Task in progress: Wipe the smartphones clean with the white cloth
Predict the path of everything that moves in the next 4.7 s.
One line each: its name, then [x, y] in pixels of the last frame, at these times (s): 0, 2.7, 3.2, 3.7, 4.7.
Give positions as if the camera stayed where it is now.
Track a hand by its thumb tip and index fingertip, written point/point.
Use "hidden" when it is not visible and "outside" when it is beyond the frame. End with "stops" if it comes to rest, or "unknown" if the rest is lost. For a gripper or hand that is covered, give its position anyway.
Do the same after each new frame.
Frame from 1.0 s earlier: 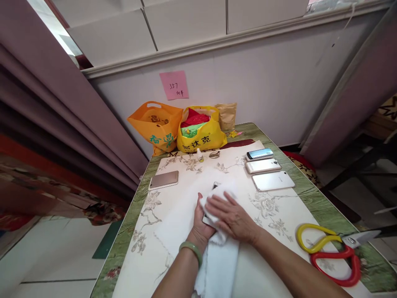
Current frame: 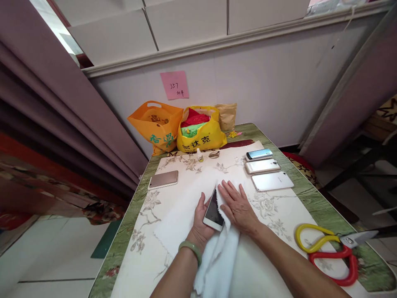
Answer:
gold smartphone with ring holder: [215, 209] [214, 205] hidden hidden [213, 192]
left hand: [206, 194]/[218, 194] [218, 197]/[224, 196] unknown
right hand: [220, 208]/[215, 190] [223, 203]/[223, 183] [225, 206]/[218, 192] [227, 222]/[217, 206] [214, 234]/[202, 220]

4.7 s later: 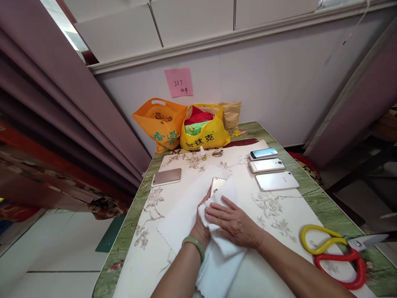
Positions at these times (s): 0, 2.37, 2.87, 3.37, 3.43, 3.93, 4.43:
gold smartphone with ring holder: [217, 190] hidden hidden hidden hidden [223, 212] [223, 209]
white cloth: [222, 240] [225, 245] [226, 242] [227, 240] [229, 237] [228, 235] [231, 228]
right hand: [217, 231]/[206, 217] [224, 231]/[212, 218] [226, 225]/[215, 212] [227, 224]/[217, 209] [232, 210]/[223, 196] [239, 194]/[232, 192] [248, 199]/[243, 183]

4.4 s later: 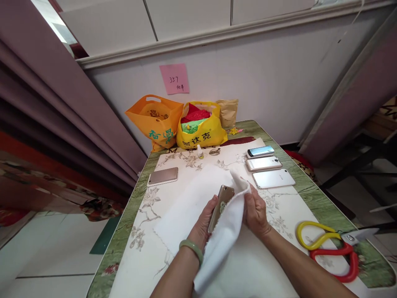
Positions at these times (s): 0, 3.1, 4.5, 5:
gold smartphone with ring holder: [220, 208] [215, 216] [215, 215] [210, 192]
white cloth: [228, 227] [225, 239] [226, 240] [220, 248]
left hand: [218, 195]/[231, 201] [220, 196]/[234, 209] [216, 192]/[226, 190] [207, 189]/[219, 190]
right hand: [246, 198]/[240, 181] [221, 209]/[214, 194] [222, 209]/[214, 195] [217, 238]/[204, 231]

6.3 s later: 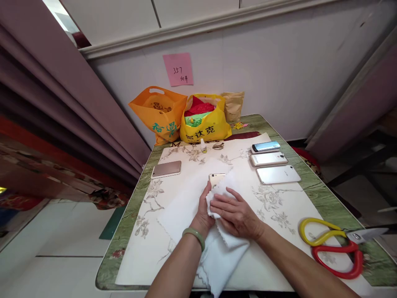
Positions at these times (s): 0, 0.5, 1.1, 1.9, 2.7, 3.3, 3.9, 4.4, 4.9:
gold smartphone with ring holder: [217, 185] [214, 185] [218, 195] [221, 202] [222, 204] [223, 202] [221, 196] stops
white cloth: [226, 236] [226, 235] [228, 233] [228, 233] [230, 235] [233, 235] [232, 238] [232, 229] [229, 233]
left hand: [212, 183]/[225, 185] [209, 182]/[224, 182] [213, 182]/[230, 184] [218, 184]/[233, 190] [222, 186]/[233, 189] [218, 183]/[233, 189] [216, 184]/[227, 186] [229, 198]/[228, 183] [225, 196]/[228, 182]
right hand: [223, 213]/[212, 205] [223, 216]/[211, 208] [225, 206]/[218, 197] [227, 208]/[221, 200] [228, 198]/[231, 190] [234, 200]/[228, 194] [232, 208]/[232, 213] [251, 186]/[246, 187] unknown

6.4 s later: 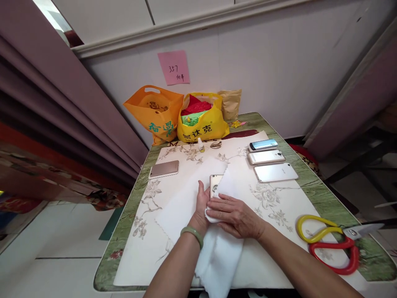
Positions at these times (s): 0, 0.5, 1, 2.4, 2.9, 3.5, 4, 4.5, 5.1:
gold smartphone with ring holder: [216, 190] [219, 195] [218, 197] [209, 199] [205, 207] [206, 205] [211, 195] [210, 195] [208, 195]
white cloth: [222, 238] [227, 228] [238, 225] [218, 232] [213, 231] [211, 228] [211, 225] [211, 227] [220, 225]
left hand: [202, 179]/[222, 179] [206, 180]/[227, 181] [204, 180]/[223, 180] [210, 183]/[223, 181] [211, 185]/[225, 184] [209, 187]/[220, 182] [207, 183]/[217, 182] stops
right hand: [219, 223]/[207, 212] [245, 184]/[240, 176] [279, 195]/[277, 193] [220, 185]/[226, 173] [203, 180]/[206, 168] [199, 189]/[200, 170] [221, 180]/[217, 170] [199, 196]/[201, 177] [217, 181]/[223, 174]

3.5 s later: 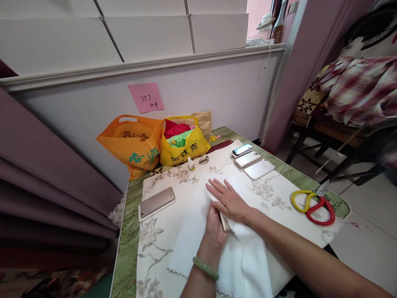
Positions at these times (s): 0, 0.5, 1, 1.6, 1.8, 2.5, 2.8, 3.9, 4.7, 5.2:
gold smartphone with ring holder: [223, 219] [225, 206] [224, 207] [223, 208] [223, 216] [217, 206] [220, 207] [218, 208] [222, 208] [221, 219]
white cloth: [241, 238] [244, 231] [240, 237] [244, 234] [241, 230] [239, 235] [239, 236] [242, 233] [244, 235] [242, 237]
left hand: [220, 199]/[227, 191] [217, 196]/[226, 192] [216, 199]/[224, 191] [218, 196]/[227, 192] [222, 197]/[231, 193] [210, 197]/[222, 190] [211, 197]/[227, 192] [213, 197]/[226, 192] stops
right hand: [213, 204]/[207, 186] [236, 184]/[226, 178] [215, 211]/[210, 192] [224, 191]/[225, 184] [218, 190]/[223, 183] [226, 210]/[237, 186] [217, 203]/[227, 180] [221, 185]/[235, 169] [227, 193]/[239, 177] [220, 194]/[233, 173]

